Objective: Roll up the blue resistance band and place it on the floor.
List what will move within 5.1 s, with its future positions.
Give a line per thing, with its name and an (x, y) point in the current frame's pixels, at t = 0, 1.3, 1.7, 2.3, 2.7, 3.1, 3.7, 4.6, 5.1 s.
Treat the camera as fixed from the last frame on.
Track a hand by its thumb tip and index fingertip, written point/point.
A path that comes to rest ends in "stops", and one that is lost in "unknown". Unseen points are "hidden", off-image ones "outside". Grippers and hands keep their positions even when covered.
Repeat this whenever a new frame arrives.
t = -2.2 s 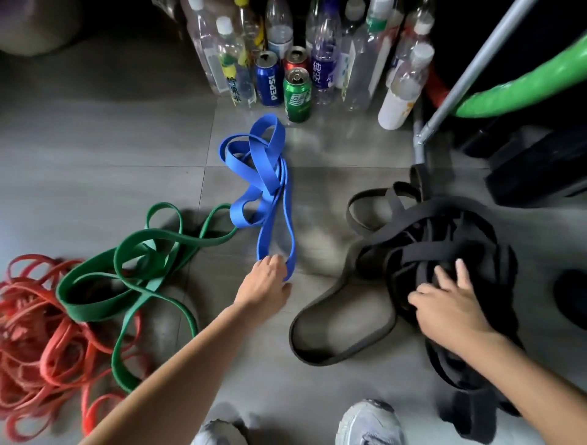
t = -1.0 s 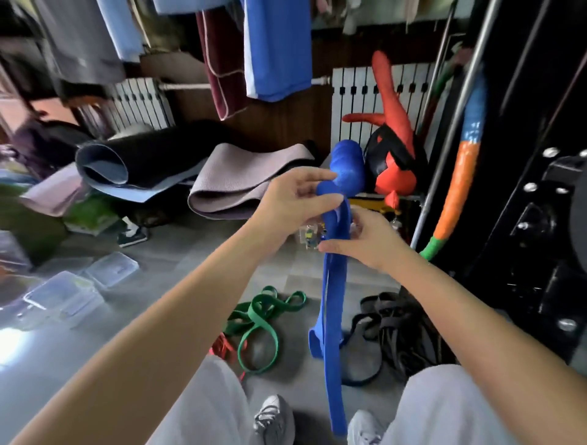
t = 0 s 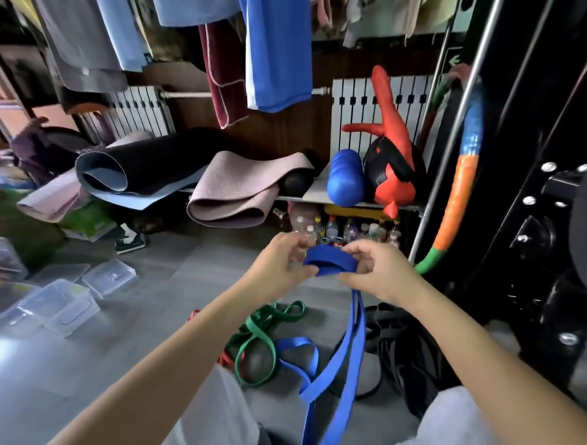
blue resistance band: (334, 262) (350, 276) (340, 282) (342, 302) (335, 286) (335, 317) (345, 289) (339, 303) (338, 271)
left hand: (313, 267)/(314, 246) (324, 289)/(328, 277) (329, 280)/(338, 271) (324, 314)/(330, 299) (330, 297)/(333, 279) (328, 328)/(333, 307) (339, 298)/(338, 268) (339, 312)/(344, 275) (323, 273)/(329, 257)
right hand: (337, 277)/(338, 259) (351, 290)/(352, 273) (332, 295)/(330, 283) (337, 315)/(334, 296) (329, 308)/(328, 288) (329, 328)/(330, 312) (337, 308)/(340, 286) (334, 318)/(336, 301) (344, 295)/(343, 271)

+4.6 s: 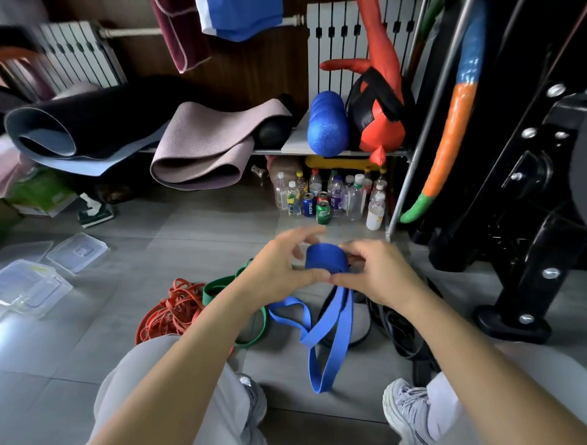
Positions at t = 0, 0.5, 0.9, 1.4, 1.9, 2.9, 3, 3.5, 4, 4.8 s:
blue resistance band: (327, 260) (323, 226) (327, 248) (325, 173) (325, 156) (323, 227) (322, 224) (323, 228) (314, 220) (314, 228)
left hand: (328, 271)/(333, 229) (307, 228)/(313, 208) (322, 258)/(328, 216) (321, 177)/(315, 151) (317, 161)/(323, 134) (320, 236)/(318, 213) (318, 233)/(319, 209) (322, 236)/(318, 195) (312, 230)/(305, 204) (308, 232)/(304, 212)
right hand: (323, 278)/(325, 259) (333, 253)/(331, 224) (325, 263)/(326, 241) (333, 202)/(333, 170) (327, 174)/(320, 150) (321, 241)/(322, 216) (323, 240)/(326, 212) (331, 240)/(325, 216) (321, 243)/(323, 218) (322, 252)/(324, 225)

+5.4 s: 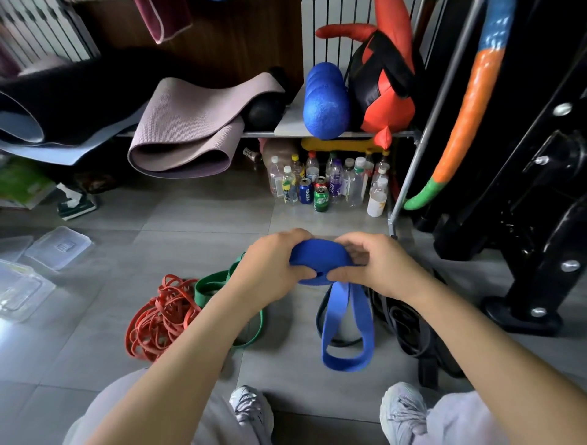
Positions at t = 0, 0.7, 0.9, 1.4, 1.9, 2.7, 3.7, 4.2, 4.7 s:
blue resistance band: (322, 261) (332, 270) (329, 274) (338, 245) (337, 262) (228, 251) (296, 272) (303, 261) (328, 284)
left hand: (311, 268)/(316, 241) (329, 285)/(329, 237) (318, 283)/(324, 257) (326, 254)/(322, 227) (317, 266)/(333, 222) (220, 257)/(213, 215) (288, 276)/(294, 231) (298, 267)/(282, 225) (318, 296)/(323, 236)
right hand: (326, 278)/(323, 251) (336, 284)/(331, 264) (329, 290)/(328, 264) (356, 262)/(354, 230) (340, 285)/(340, 252) (373, 260)/(370, 279) (314, 293)/(309, 259) (327, 293)/(321, 248) (333, 301)/(335, 264)

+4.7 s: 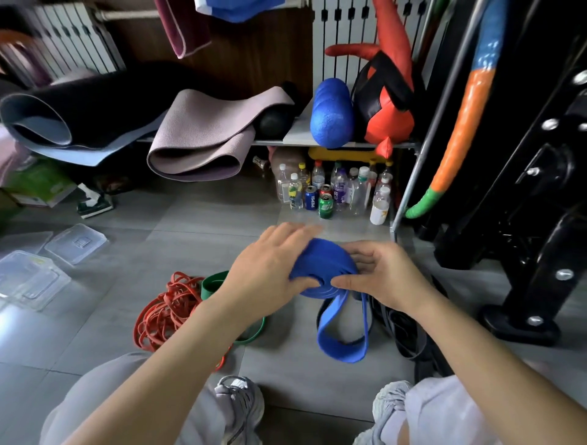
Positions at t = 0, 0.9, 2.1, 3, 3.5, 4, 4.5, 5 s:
blue resistance band: (324, 268) (330, 265) (318, 235) (304, 226) (303, 230) (309, 291) (302, 290) (304, 290)
left hand: (314, 279)/(321, 225) (327, 259)/(328, 238) (307, 239)/(298, 199) (296, 230)/(283, 193) (294, 236)/(287, 208) (302, 292)/(303, 283) (295, 294)/(292, 291) (301, 295)/(291, 283)
right hand: (327, 284)/(331, 251) (347, 278)/(345, 247) (343, 252)/(343, 229) (318, 237)/(327, 221) (312, 218)/(319, 209) (311, 291)/(320, 288) (309, 294)/(311, 286) (336, 292)/(336, 287)

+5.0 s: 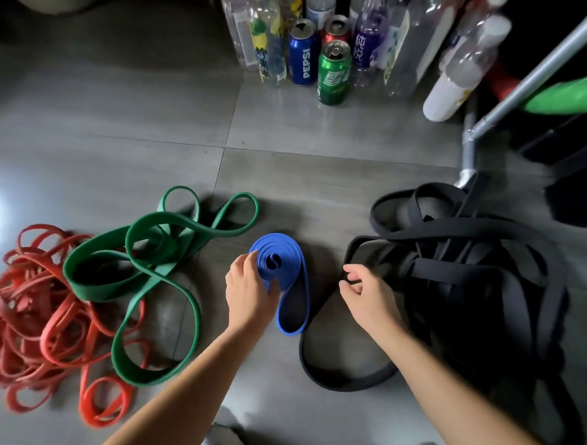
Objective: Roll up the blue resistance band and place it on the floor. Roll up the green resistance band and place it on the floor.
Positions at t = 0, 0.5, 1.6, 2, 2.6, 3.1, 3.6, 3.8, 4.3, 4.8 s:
green resistance band: (151, 257) (151, 257) (141, 254) (52, 262) hidden hidden hidden hidden hidden hidden
left hand: (271, 281)/(254, 252) (209, 315)/(179, 290) (130, 368)/(100, 344) unknown
right hand: (343, 280)/(343, 265) (294, 307)/(290, 299) (247, 378)/(246, 352) unknown

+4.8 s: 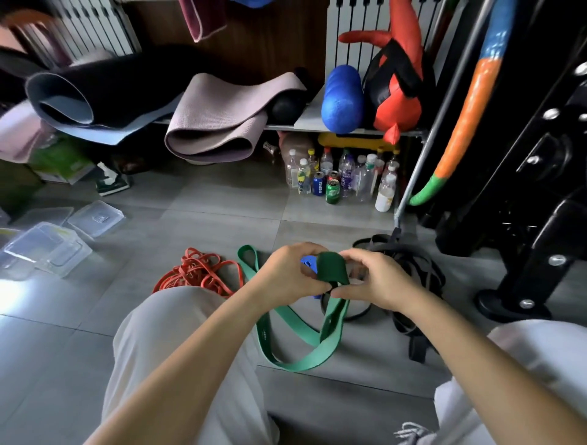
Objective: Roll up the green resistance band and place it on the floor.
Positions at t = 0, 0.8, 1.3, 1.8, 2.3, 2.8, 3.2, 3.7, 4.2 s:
green resistance band: (333, 272) (334, 286) (334, 240) (344, 238) (342, 261) (343, 237) (361, 240) (342, 250) (340, 263)
left hand: (327, 286)/(333, 259) (330, 304)/(333, 266) (335, 255)/(335, 225) (335, 249)/(345, 227) (345, 281)/(347, 230) (336, 251)/(339, 215) (356, 260)/(353, 217) (342, 270)/(345, 231) (344, 286)/(342, 224)
right hand: (329, 296)/(326, 263) (334, 306)/(328, 281) (340, 281)/(337, 239) (342, 268)/(345, 232) (342, 287)/(340, 253) (344, 272)/(346, 232) (361, 265)/(365, 232) (349, 285)/(349, 247) (341, 287)/(338, 256)

